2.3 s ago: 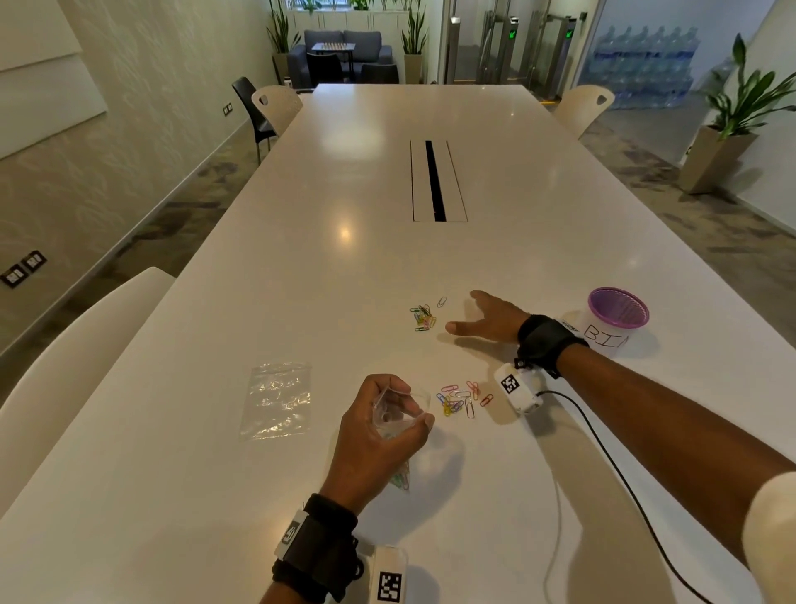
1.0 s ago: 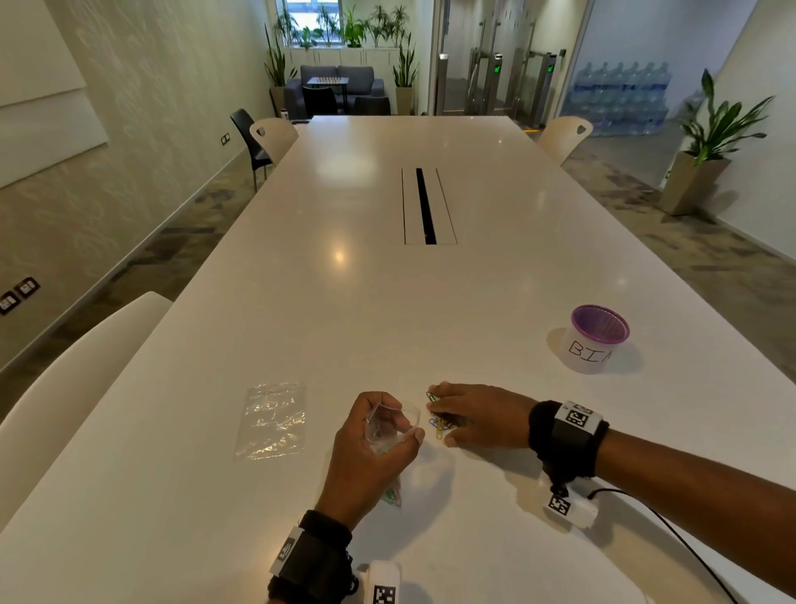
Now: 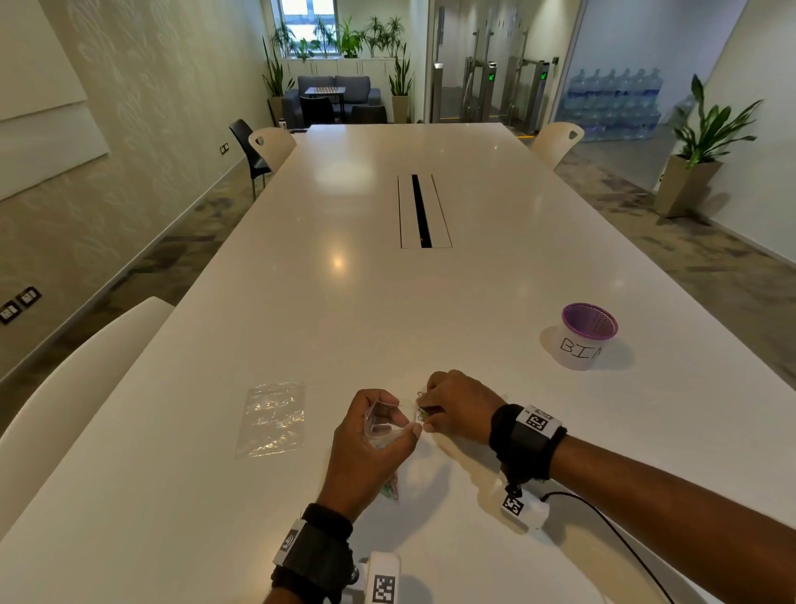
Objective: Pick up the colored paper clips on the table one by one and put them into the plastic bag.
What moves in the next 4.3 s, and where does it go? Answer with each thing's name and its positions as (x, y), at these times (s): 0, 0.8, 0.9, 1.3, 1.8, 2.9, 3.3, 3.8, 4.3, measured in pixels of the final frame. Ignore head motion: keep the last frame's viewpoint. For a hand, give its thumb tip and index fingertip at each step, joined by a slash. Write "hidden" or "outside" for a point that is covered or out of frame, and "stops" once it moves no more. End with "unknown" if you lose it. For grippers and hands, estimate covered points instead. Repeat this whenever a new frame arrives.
bunch of colored paper clips: (424, 411) (435, 378) (429, 367) (393, 392) hidden hidden hidden hidden hidden
green paper clip: hidden (428, 406) (428, 406) (428, 406) (428, 406) (454, 415) (461, 417) hidden hidden
right hand: (425, 428)/(429, 416) (444, 387)/(439, 378) (436, 377)/(431, 366) (399, 400)/(393, 388) (416, 376)/(407, 369) (450, 414)/(451, 416) (488, 410)/(468, 407) (449, 442)/(444, 426) (467, 422)/(459, 431)

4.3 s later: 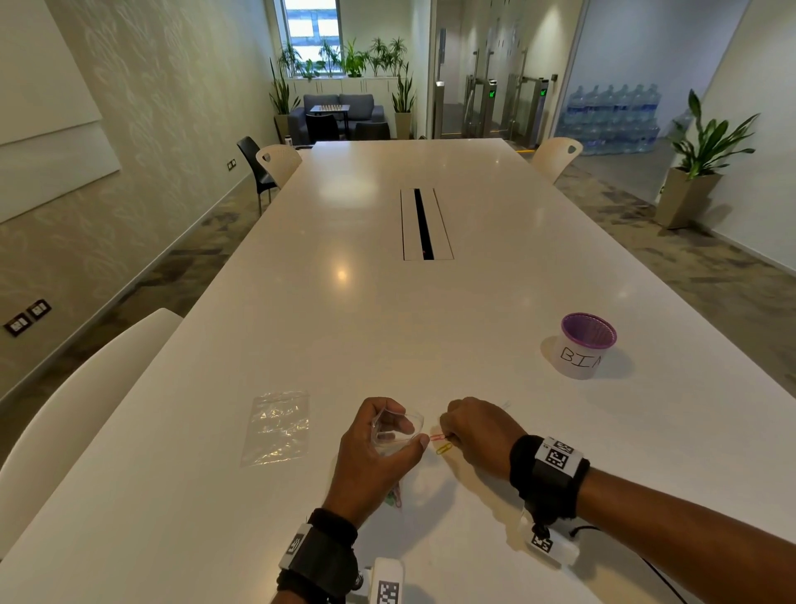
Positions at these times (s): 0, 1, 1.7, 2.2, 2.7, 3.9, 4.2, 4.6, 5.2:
right hand: (468, 430)/(461, 439) (459, 409)/(450, 407) (402, 404)/(394, 400) (495, 409)/(492, 411) (461, 429)/(464, 434) (446, 434)/(440, 433) (449, 432)/(442, 432) (428, 390)/(421, 387) (453, 426)/(465, 433)

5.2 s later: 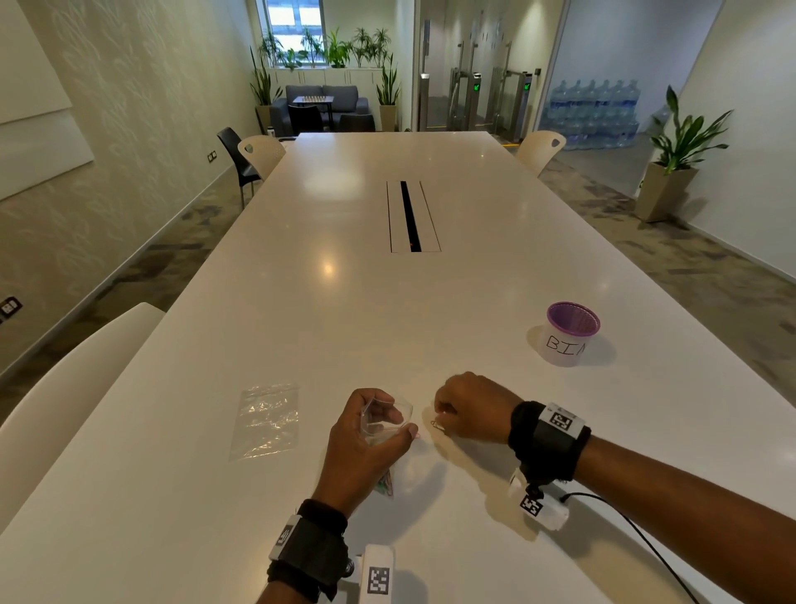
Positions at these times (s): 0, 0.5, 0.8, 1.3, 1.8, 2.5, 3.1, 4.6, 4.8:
clear zip bag with paper clips: (386, 440) (383, 439) (382, 438) (384, 439) (385, 440) (379, 441) (381, 442) (371, 443) (369, 443)
pink paper clip: (418, 429) (418, 429) (418, 429) (418, 429) (418, 429) (418, 429) (418, 429) (400, 434) (398, 428)
left hand: (411, 430)/(390, 408) (408, 428)/(387, 408) (407, 427)/(386, 408) (413, 427)/(392, 405) (409, 430)/(391, 408) (405, 429)/(386, 408) (404, 428)/(387, 409) (392, 426)/(376, 410) (393, 426)/(374, 409)
right hand: (443, 414)/(454, 421) (452, 427)/(446, 431) (443, 420)/(441, 413) (408, 389)/(403, 388) (503, 382)/(503, 390) (452, 422)/(462, 430) (448, 424)/(449, 427) (411, 429)/(423, 439) (409, 429)/(413, 430)

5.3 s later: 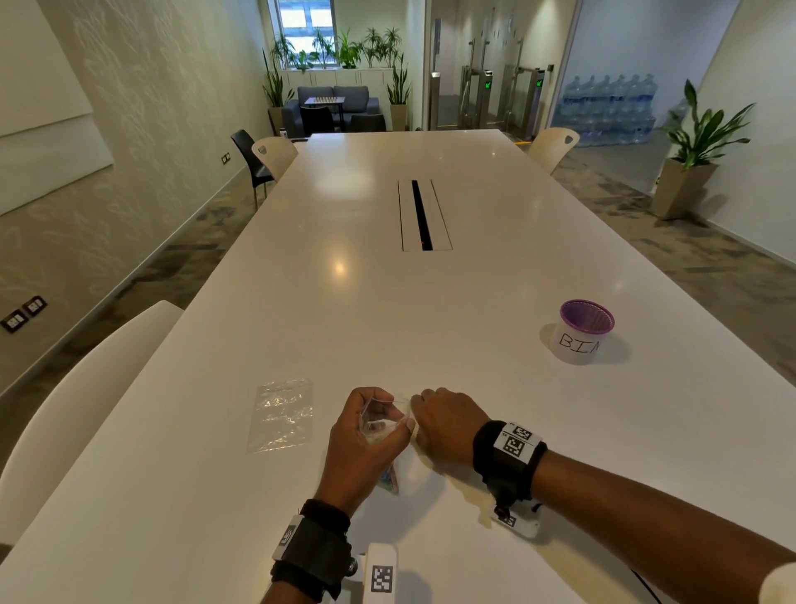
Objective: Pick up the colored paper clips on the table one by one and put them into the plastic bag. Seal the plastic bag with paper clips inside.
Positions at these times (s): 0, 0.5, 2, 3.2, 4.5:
clear zip bag with paper clips: (384, 438) (386, 437) (409, 412) stops
pink paper clip: (408, 403) (402, 377) hidden hidden hidden
left hand: (407, 422)/(389, 405) (416, 419)/(397, 400) (381, 385)/(387, 386) (403, 387)/(403, 384) (405, 397)/(403, 393)
right hand: (423, 426)/(422, 414) (410, 368)/(406, 373) (440, 387)/(437, 386) (433, 386)/(433, 385) (429, 397)/(434, 391)

